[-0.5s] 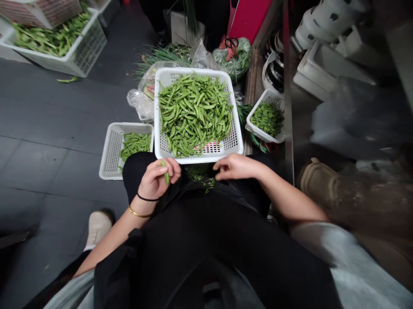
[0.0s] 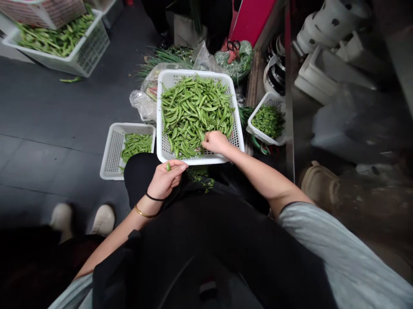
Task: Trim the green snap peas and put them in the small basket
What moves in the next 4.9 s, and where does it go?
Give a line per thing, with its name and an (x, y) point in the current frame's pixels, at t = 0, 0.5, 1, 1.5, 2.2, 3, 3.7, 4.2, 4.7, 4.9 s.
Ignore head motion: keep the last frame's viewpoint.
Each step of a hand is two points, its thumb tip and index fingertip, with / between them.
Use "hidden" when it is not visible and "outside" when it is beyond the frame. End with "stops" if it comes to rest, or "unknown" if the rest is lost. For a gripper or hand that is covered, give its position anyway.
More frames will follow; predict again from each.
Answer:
handful of green snap peas: (168, 167) (177, 179) (180, 182) (187, 193) (166, 178) (168, 178) (184, 199) (188, 195) (159, 174) (171, 184)
green snap pea pod: hidden (194, 178) (190, 193) (200, 185) hidden hidden hidden hidden hidden hidden
green snap pea pod: hidden hidden hidden hidden hidden hidden (194, 194) (200, 196) (164, 178) hidden
left hand: (188, 167)/(187, 167) (192, 174)/(195, 172) (195, 187)/(200, 188) (204, 190)/(199, 196) (177, 169)/(177, 168) (181, 169)/(183, 170) (199, 188)/(194, 198) (205, 201)/(199, 202) (161, 167)/(164, 174) (179, 170)/(174, 176)
right hand: (204, 144)/(207, 144) (199, 182)/(203, 183) (220, 175)/(222, 176) (202, 183)/(201, 189) (205, 127)/(210, 136) (213, 127)/(212, 126) (219, 176)/(222, 176) (203, 193)/(208, 196) (226, 180)/(220, 176) (210, 145)/(207, 144)

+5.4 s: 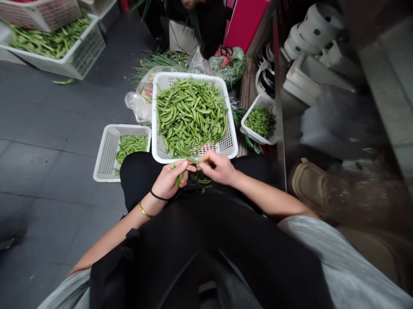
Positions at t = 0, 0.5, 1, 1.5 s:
handful of green snap peas: (177, 178) (176, 182) (168, 178) (182, 185)
green snap pea pod: (192, 162) (191, 180) (184, 171) (198, 181)
left hand: (188, 163)/(193, 165) (194, 180)/(191, 177) (183, 168)/(174, 169) (200, 186)/(195, 188)
right hand: (202, 161)/(200, 160) (199, 170)/(199, 173) (210, 168)/(209, 164) (194, 170)/(197, 175)

